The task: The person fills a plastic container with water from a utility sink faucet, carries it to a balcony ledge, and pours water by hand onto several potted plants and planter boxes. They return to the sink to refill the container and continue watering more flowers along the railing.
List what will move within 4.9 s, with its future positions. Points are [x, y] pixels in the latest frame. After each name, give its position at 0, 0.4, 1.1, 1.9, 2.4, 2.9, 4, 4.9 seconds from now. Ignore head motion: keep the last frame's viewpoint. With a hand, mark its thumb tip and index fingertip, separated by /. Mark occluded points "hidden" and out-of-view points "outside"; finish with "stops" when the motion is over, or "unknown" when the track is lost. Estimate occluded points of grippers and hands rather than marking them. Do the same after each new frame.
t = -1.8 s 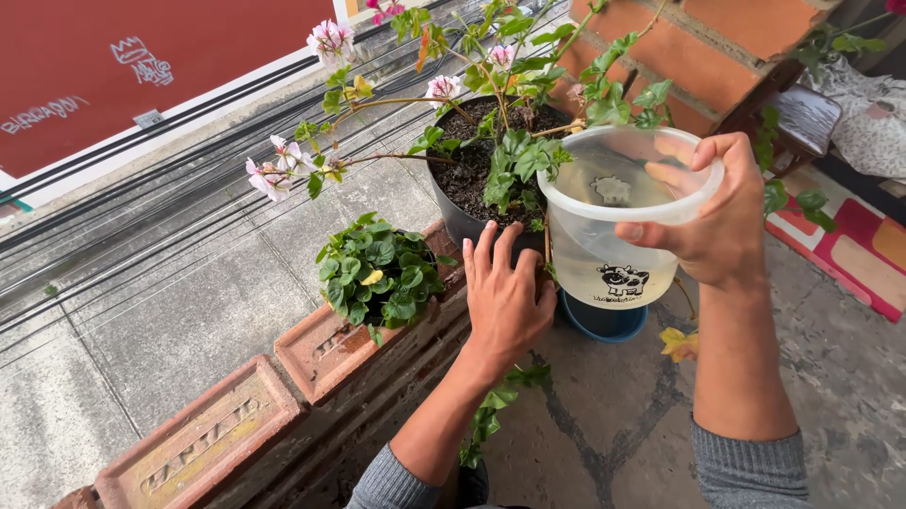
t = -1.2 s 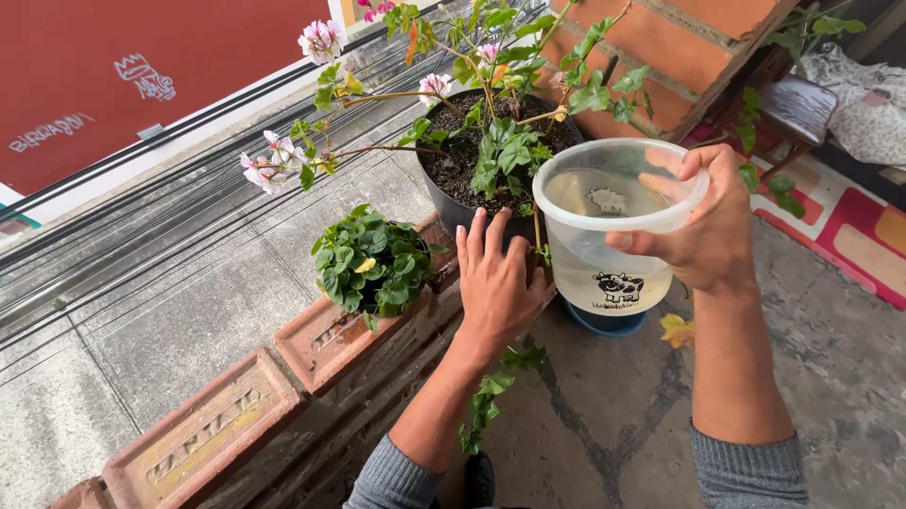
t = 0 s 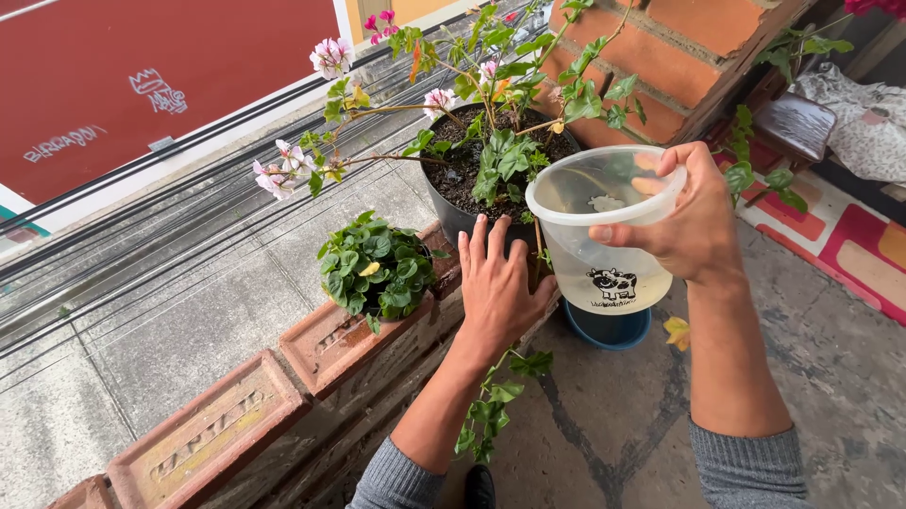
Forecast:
translucent plastic tub with cow print: [609, 228] [607, 227] [600, 220] [599, 219] [596, 217] [590, 217] [585, 306] outside
left hand: [553, 281]/[521, 250] [552, 280]/[521, 250] [549, 278]/[520, 247] [555, 281]/[523, 246] [554, 279]/[524, 246] [541, 275]/[518, 249] [480, 361]/[459, 282] outside
right hand: [600, 233]/[659, 168] [596, 233]/[655, 166] [590, 225]/[646, 158] [581, 217]/[634, 155] [579, 214]/[628, 151] [576, 219]/[638, 157] [606, 374]/[661, 268] outside

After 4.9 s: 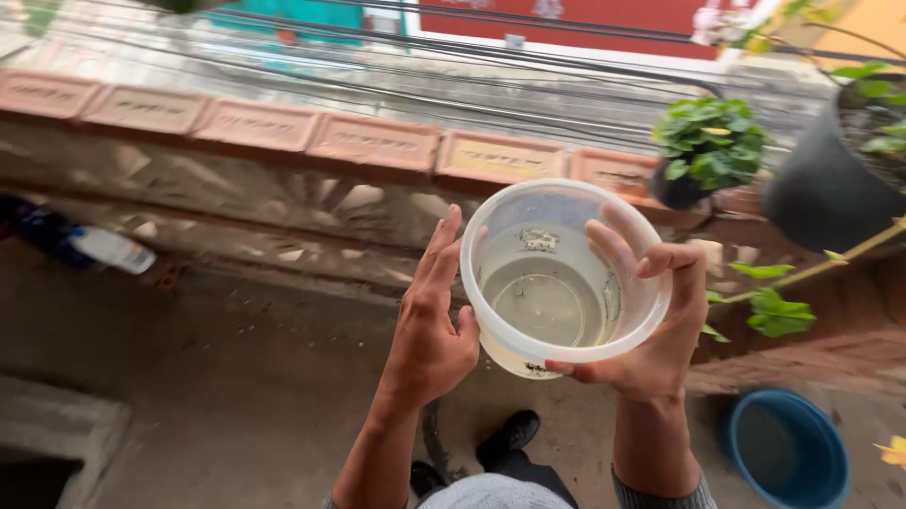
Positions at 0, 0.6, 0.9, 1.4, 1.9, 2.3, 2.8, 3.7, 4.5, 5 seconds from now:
translucent plastic tub with cow print: [561, 277] [238, 365] [69, 381] outside outside outside outside outside outside outside
left hand: [461, 312]/[479, 231] [199, 416]/[145, 329] [61, 443]/outside outside outside outside outside outside outside outside
right hand: [559, 360]/[641, 267] [255, 448]/[308, 317] [89, 456]/[138, 319] outside outside outside outside outside outside outside

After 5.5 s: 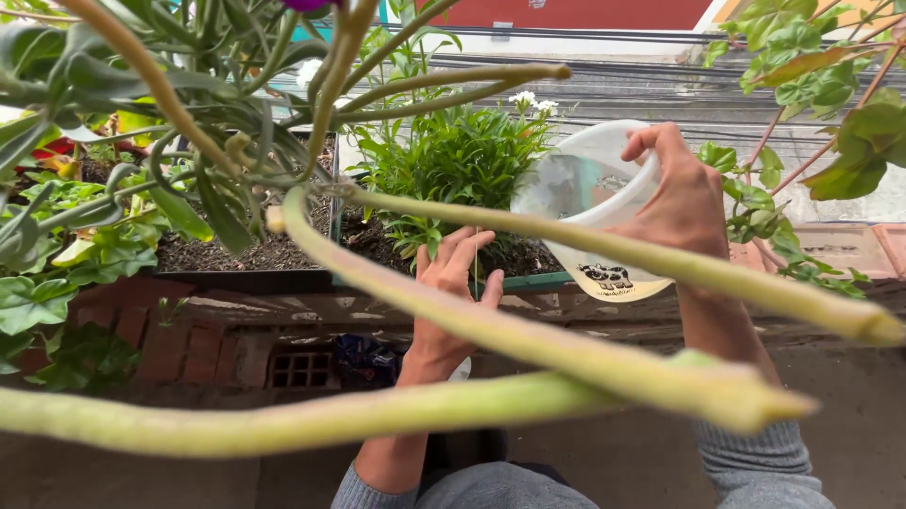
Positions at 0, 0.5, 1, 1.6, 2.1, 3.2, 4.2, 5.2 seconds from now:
translucent plastic tub with cow print: [596, 212] [587, 204] [578, 186] [557, 156] [550, 146] [544, 157] [611, 178] [524, 299]
left hand: [500, 279]/[488, 234] [492, 278]/[479, 239] [492, 278]/[481, 233] [482, 273]/[470, 227] [477, 269]/[469, 227] [458, 247]/[454, 233] [474, 263]/[480, 248] [442, 321]/[432, 295]
right hand: [579, 225]/[636, 158] [563, 223]/[623, 146] [553, 198]/[621, 121] [535, 159]/[586, 79] [507, 185]/[565, 70] [503, 208]/[545, 79] [593, 202]/[686, 109] [524, 356]/[564, 228]

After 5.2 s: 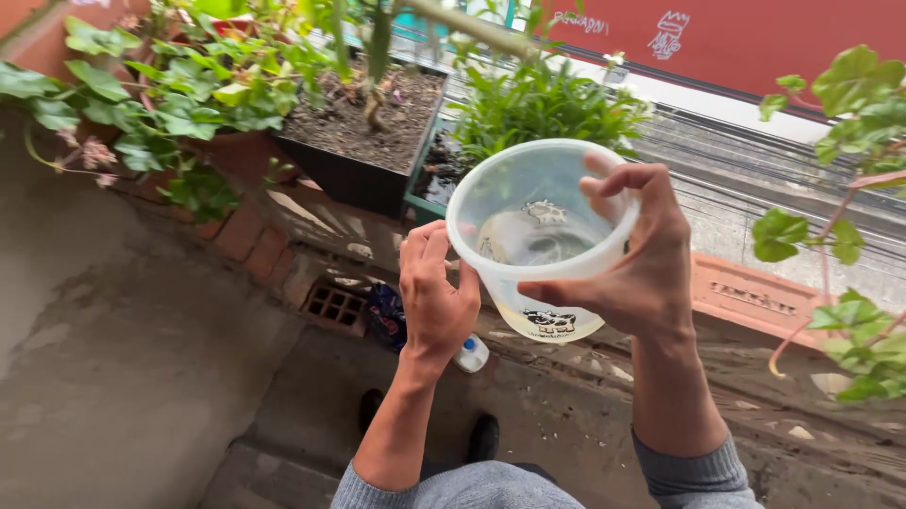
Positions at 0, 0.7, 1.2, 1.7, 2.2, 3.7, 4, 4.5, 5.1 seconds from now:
translucent plastic tub with cow print: [545, 238] [405, 197] [405, 175] [417, 170] [425, 172] [425, 177] [427, 195] [368, 220] [206, 151]
left hand: [468, 254]/[467, 227] [380, 220]/[380, 184] [392, 223]/[393, 194] [398, 230]/[403, 208] [401, 228]/[405, 209] [400, 224]/[401, 201] [392, 223]/[391, 184] [339, 229]/[341, 199] [243, 203]/[235, 157]
right hand: [528, 286]/[601, 187] [374, 212]/[457, 136] [366, 185]/[433, 115] [384, 190]/[431, 101] [388, 191]/[443, 100] [394, 190]/[455, 98] [394, 207]/[461, 145] [337, 253]/[425, 160] [184, 194]/[248, 61]

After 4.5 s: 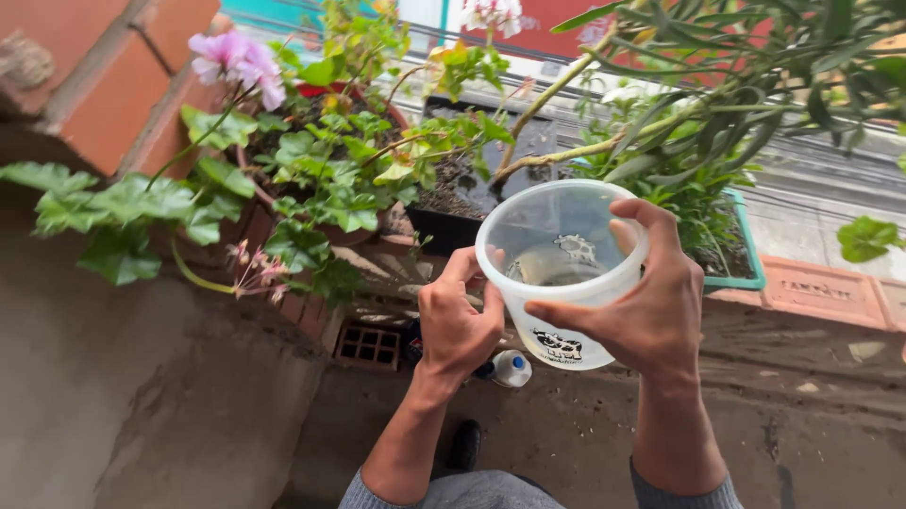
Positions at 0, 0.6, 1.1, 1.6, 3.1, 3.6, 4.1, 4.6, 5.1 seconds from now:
translucent plastic tub with cow print: [563, 271] [437, 226] [376, 149] [394, 136] [405, 121] [405, 118] [411, 128] [441, 176] [471, 196]
left hand: [495, 277]/[494, 247] [402, 263]/[393, 218] [409, 258]/[356, 193] [403, 262]/[345, 176] [415, 265]/[369, 177] [418, 265]/[373, 177] [416, 265]/[365, 172] [417, 286]/[384, 201] [436, 298]/[408, 212]
right hand: [533, 308]/[622, 208] [408, 272]/[491, 133] [319, 165]/[380, 27] [334, 147]/[388, 14] [346, 150]/[371, 8] [348, 151]/[365, 6] [342, 122]/[426, 7] [380, 162]/[489, 57] [432, 200]/[536, 87]

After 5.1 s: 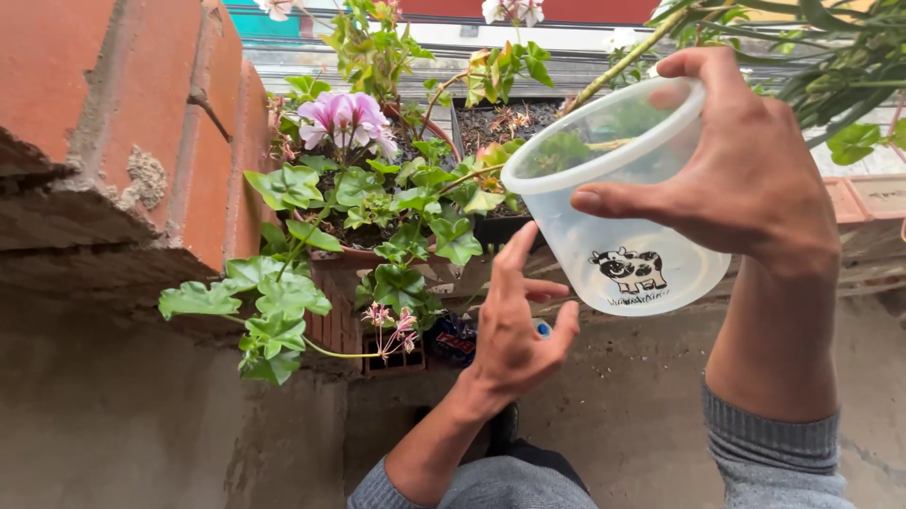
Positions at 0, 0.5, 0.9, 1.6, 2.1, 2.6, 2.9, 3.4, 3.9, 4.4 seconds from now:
translucent plastic tub with cow print: [620, 198] [645, 230] [607, 220] [577, 197] [579, 196] [581, 194] [585, 194] [588, 244] [637, 282] [738, 321]
left hand: [571, 306]/[527, 224] [547, 283]/[501, 211] [535, 285]/[482, 209] [529, 281]/[467, 207] [533, 280]/[473, 204] [539, 281]/[477, 204] [541, 276]/[481, 201] [535, 273]/[503, 208] [556, 304]/[564, 237] [643, 322]/[674, 273]
right hand: [585, 210]/[675, 69] [603, 247]/[677, 108] [547, 224]/[604, 112] [512, 195]/[592, 100] [512, 198]/[598, 90] [517, 197]/[603, 89] [520, 198]/[603, 90] [554, 266]/[649, 161] [603, 321]/[721, 244] [690, 357]/[844, 307]

